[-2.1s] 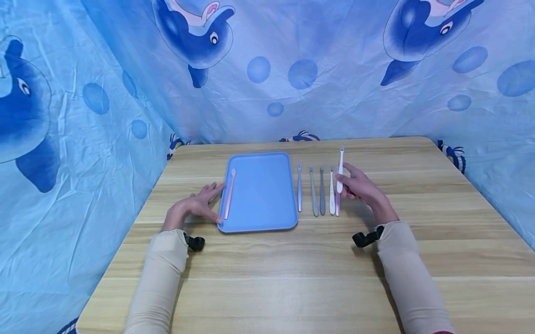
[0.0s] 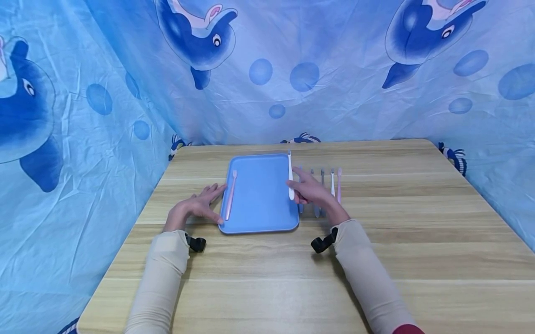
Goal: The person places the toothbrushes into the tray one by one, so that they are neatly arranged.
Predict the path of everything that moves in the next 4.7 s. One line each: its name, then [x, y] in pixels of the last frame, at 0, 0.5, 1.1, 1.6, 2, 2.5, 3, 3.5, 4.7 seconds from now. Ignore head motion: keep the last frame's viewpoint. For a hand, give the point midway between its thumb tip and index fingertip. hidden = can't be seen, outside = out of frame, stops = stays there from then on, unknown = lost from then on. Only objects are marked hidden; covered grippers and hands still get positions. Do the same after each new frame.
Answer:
white toothbrush: [291, 176] [281, 177] [269, 179] [262, 180] [257, 182] [250, 187] [245, 191] [241, 194] [238, 194]
right hand: [284, 174] [273, 175] [262, 177] [255, 179] [249, 181] [242, 185] [237, 190] [233, 193] [228, 196]

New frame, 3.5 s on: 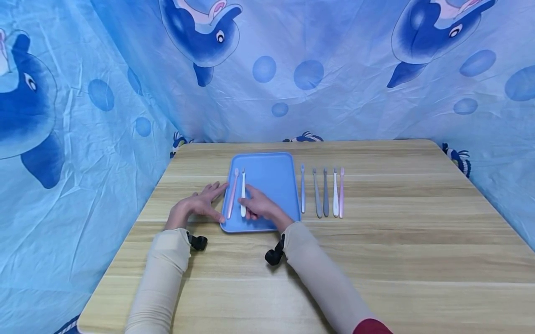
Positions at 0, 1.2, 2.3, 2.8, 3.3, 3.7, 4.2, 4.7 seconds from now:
right hand: [235, 192] [230, 195] [231, 197] [233, 190] [230, 185] [235, 182] [245, 178] [256, 177]

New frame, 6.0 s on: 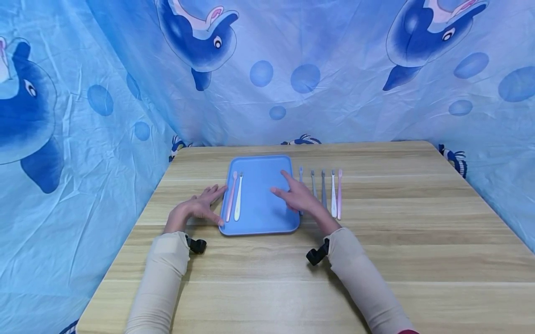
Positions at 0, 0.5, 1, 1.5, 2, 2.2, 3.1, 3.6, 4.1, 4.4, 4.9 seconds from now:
right hand: [271, 178] [277, 177] [284, 176] [292, 175] [303, 176] [307, 176] [323, 179] [330, 181] [336, 187] [337, 190] [337, 194]

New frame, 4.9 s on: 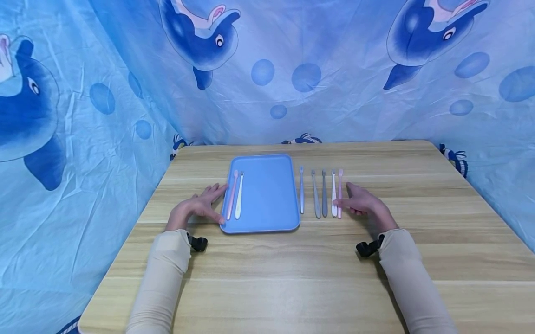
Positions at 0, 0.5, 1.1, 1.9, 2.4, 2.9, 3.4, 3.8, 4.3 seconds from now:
pink toothbrush: [340, 193] [342, 193] [345, 190] [344, 190] [345, 185] [342, 181] [343, 178] [342, 175] [342, 172]
right hand: [338, 192] [339, 192] [340, 191] [338, 195] [338, 192] [334, 185] [334, 181] [334, 180] [334, 175]

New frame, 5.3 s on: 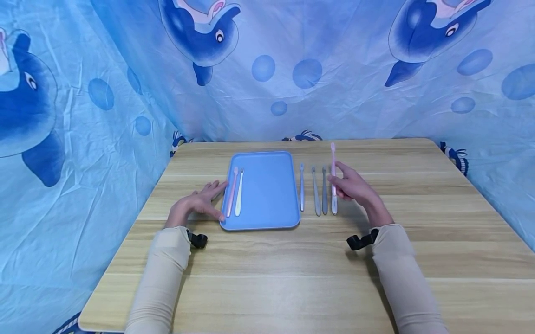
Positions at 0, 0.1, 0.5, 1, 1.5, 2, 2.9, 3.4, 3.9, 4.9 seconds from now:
pink toothbrush: [334, 169] [332, 169] [323, 169] [311, 169] [300, 172] [286, 176] [270, 180] [261, 182] [255, 185] [248, 189]
right hand: [326, 169] [324, 170] [314, 170] [302, 169] [292, 171] [279, 175] [262, 180] [254, 183] [248, 185] [239, 190]

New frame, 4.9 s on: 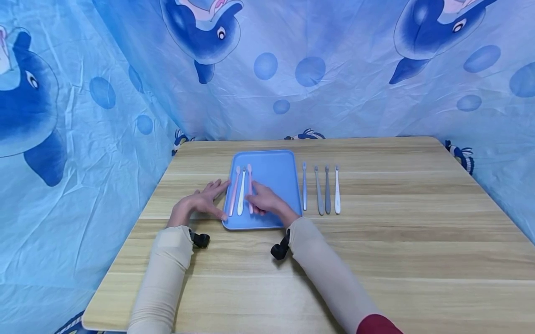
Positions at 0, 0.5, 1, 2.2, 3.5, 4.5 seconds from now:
right hand: [241, 190] [239, 191] [238, 194] [242, 191] [257, 178] [282, 173]

